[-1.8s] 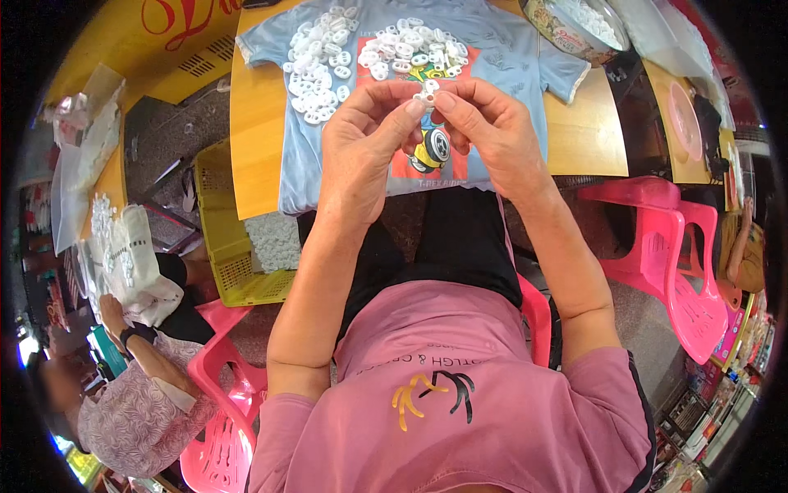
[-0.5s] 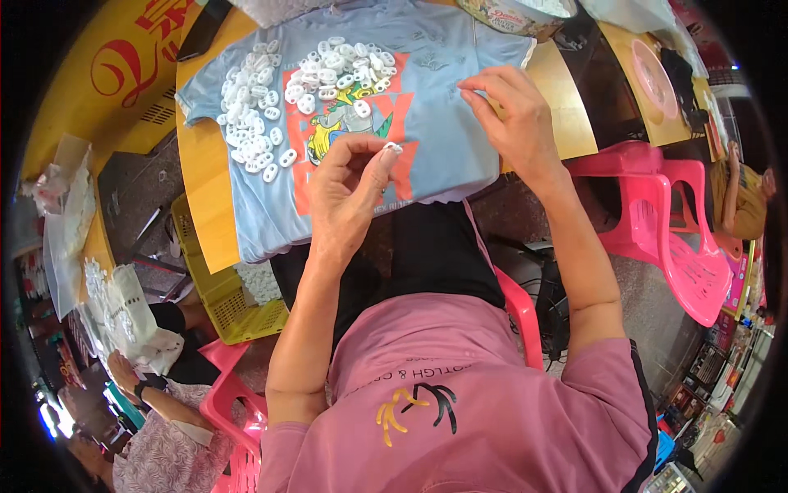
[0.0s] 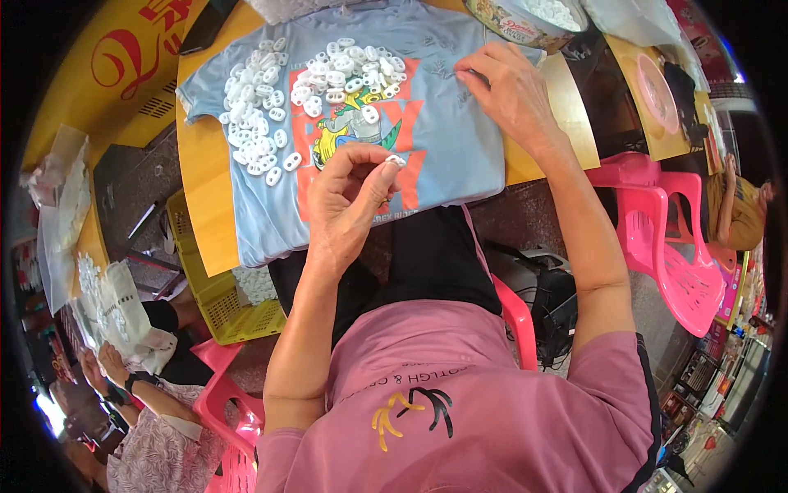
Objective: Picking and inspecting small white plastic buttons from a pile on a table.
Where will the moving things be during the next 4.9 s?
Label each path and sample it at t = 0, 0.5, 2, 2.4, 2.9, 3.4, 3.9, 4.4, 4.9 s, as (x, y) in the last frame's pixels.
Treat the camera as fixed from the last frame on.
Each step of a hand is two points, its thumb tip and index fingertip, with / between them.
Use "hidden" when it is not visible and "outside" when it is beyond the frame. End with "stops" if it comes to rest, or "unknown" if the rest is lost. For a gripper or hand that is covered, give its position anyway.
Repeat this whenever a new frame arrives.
small white plastic toggle insert: (395, 160) (397, 159) (396, 158) (396, 157) (396, 156) (388, 141) (408, 124) (402, 178) (376, 180)
tiny metal spring: hidden hidden hidden hidden (453, 65) (451, 82) (455, 97) (410, 162) (387, 173)
left hand: (392, 166)/(389, 159) (395, 166)/(391, 159) (392, 164)/(390, 158) (393, 163)/(391, 157) (394, 161)/(390, 154) (389, 148)/(382, 143) (404, 129)/(402, 125) (397, 185)/(399, 178) (370, 187)/(374, 179)
right hand: (469, 73)/(470, 66) (471, 77)/(476, 72) (461, 81)/(461, 73) (443, 80)/(442, 71) (465, 64)/(449, 59) (467, 84)/(449, 78) (469, 100)/(452, 96) (425, 162)/(409, 161) (396, 162)/(384, 159)

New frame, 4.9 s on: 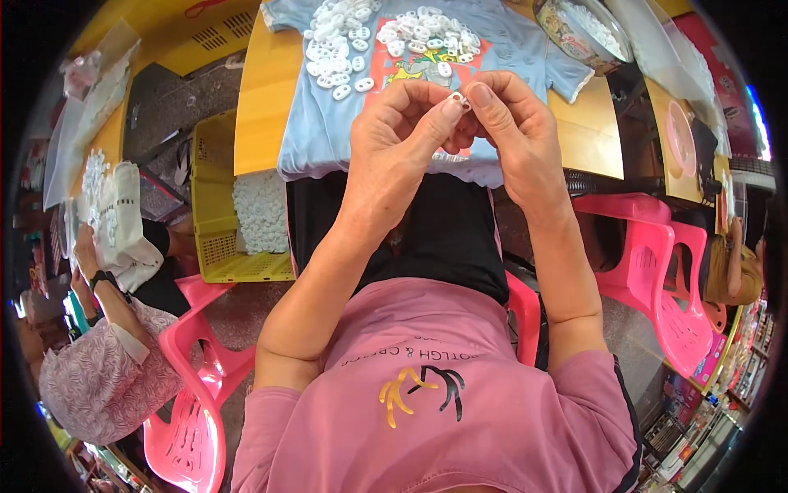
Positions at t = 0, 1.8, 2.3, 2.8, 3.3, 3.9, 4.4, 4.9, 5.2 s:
small white plastic toggle insert: (459, 100) (440, 126) (421, 107) (402, 99) (420, 81) (422, 81) (420, 80) (429, 81) (426, 82)
left hand: (456, 101)/(454, 102) (438, 129)/(435, 130) (419, 110)/(418, 114) (400, 99)/(401, 104) (417, 83)/(418, 86) (421, 84)/(419, 87) (419, 83)/(418, 86) (426, 86)/(427, 90) (424, 86)/(426, 89)
right hand: (481, 90)/(465, 93) (453, 131)/(457, 126) (457, 75)/(461, 72) (445, 74)/(448, 73) (460, 78)/(441, 88) (456, 77)/(448, 80) (452, 81)/(445, 81) (452, 86)/(452, 75) (457, 87)/(455, 75)

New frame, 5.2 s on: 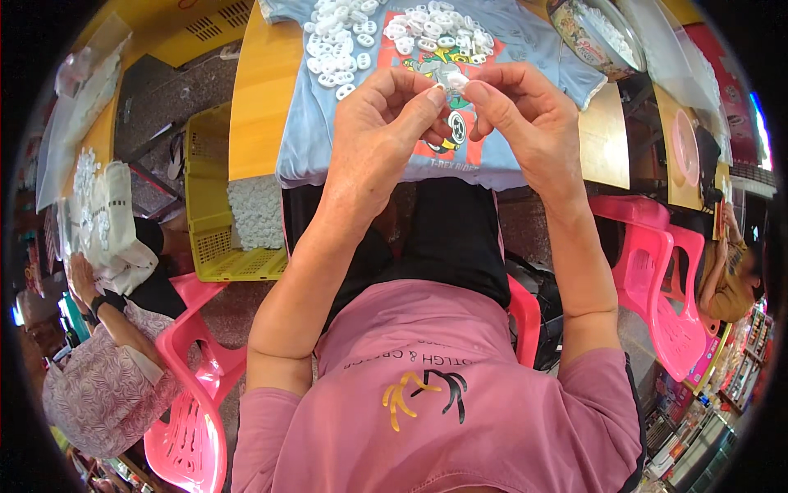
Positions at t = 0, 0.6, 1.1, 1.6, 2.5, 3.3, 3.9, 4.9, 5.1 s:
small white plastic toggle insert: (440, 86) (442, 85) (442, 86) (444, 80) (391, 126) hidden hidden hidden hidden
white oval two-hole plastic button: (457, 81) (462, 80) (455, 79) (453, 78) (396, 122) hidden hidden hidden hidden
left hand: (438, 91)/(438, 94) (440, 91)/(439, 95) (442, 89)/(441, 95) (446, 84)/(445, 88) (393, 135)/(433, 127) (223, 203)/(209, 184) (267, 175)/(261, 153) (436, 80)/(435, 84) (442, 92)/(441, 96)
right hand: (473, 95)/(471, 80) (480, 85)/(464, 68) (471, 94)/(465, 71) (467, 90)/(458, 70) (416, 135)/(414, 63) (455, 56)/(456, 47) (434, 36)/(434, 28) (450, 92)/(443, 93) (463, 104)/(460, 101)

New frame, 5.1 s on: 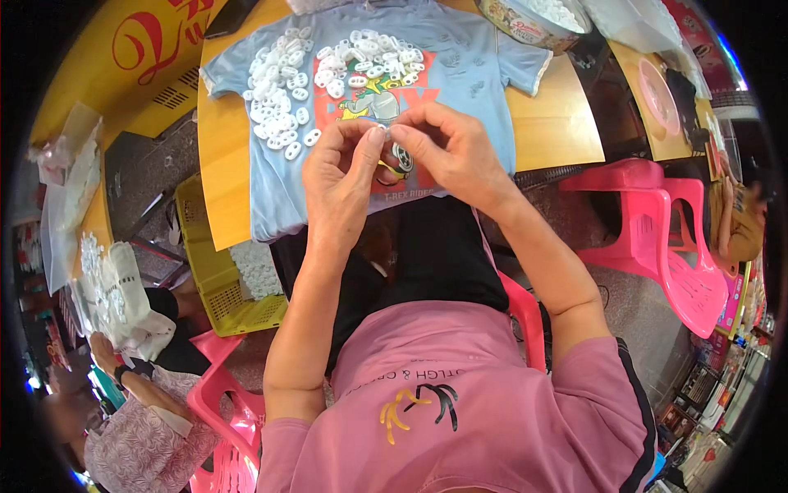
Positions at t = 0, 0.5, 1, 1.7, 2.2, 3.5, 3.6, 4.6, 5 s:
tiny metal spring: hidden hidden hidden hidden hidden hidden (467, 65) (416, 105) (403, 127)
right hand: (401, 132)/(401, 128) (427, 73)/(428, 60) (495, 89)/(498, 84) (496, 103)/(489, 93) (490, 101)/(490, 93) (466, 74)/(470, 69) (474, 72)/(471, 71) (426, 101)/(418, 107) (417, 108)/(401, 118)

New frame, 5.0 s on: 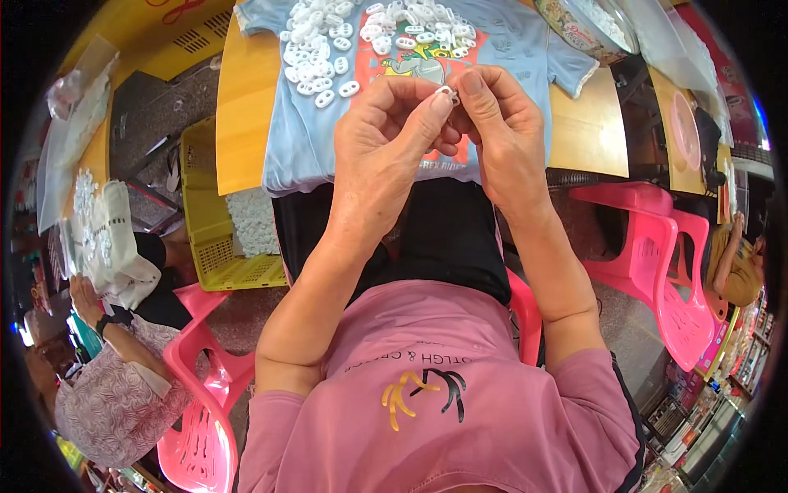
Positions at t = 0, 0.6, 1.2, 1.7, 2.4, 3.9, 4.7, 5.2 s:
small white plastic toggle insert: (446, 92) (439, 94) (433, 107) (441, 111) (428, 125) (352, 105) (385, 106) (393, 107)
tiny metal spring: (456, 94) (446, 94) (441, 109) hidden hidden hidden hidden hidden
white oval two-hole plastic button: hidden hidden hidden hidden hidden (372, 81) (418, 98) (422, 99)
left hand: (446, 95)/(444, 95) (441, 99)/(434, 101) (428, 106)/(429, 112) (436, 115)/(435, 119) (423, 125)/(419, 130) (343, 107)/(350, 103) (379, 109)/(383, 103) (390, 108)/(392, 108)
right hand: (474, 78)/(453, 84) (456, 88)/(449, 87) (455, 104)/(458, 96) (450, 111)/(459, 111) (443, 126)/(449, 115) (385, 89)/(378, 77) (437, 98)/(415, 76) (439, 99)/(416, 83)

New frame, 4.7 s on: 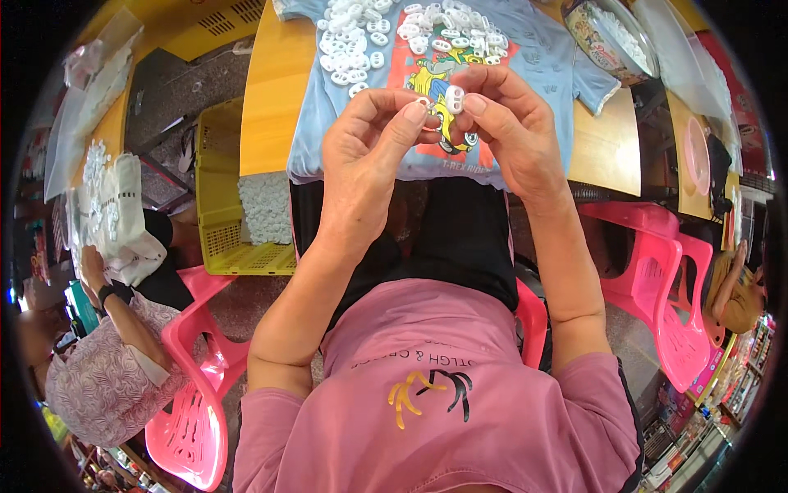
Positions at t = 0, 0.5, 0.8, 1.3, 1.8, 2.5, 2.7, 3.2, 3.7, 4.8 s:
left hand: (419, 105)/(420, 101) (428, 106)/(428, 106) (429, 106)/(426, 111) (423, 103)/(421, 107) (423, 103)/(421, 108) (424, 103)/(423, 109) (425, 103)/(422, 107) (432, 95)/(431, 99) (436, 98)/(435, 104) (438, 105)/(432, 105)
right hand: (473, 102)/(453, 79) (475, 103)/(454, 85) (470, 103)/(448, 85) (470, 96)/(449, 80) (468, 99)/(450, 83) (467, 99)/(451, 83) (465, 97)/(447, 82) (480, 88)/(454, 72) (480, 93)/(458, 74) (476, 99)/(462, 80)

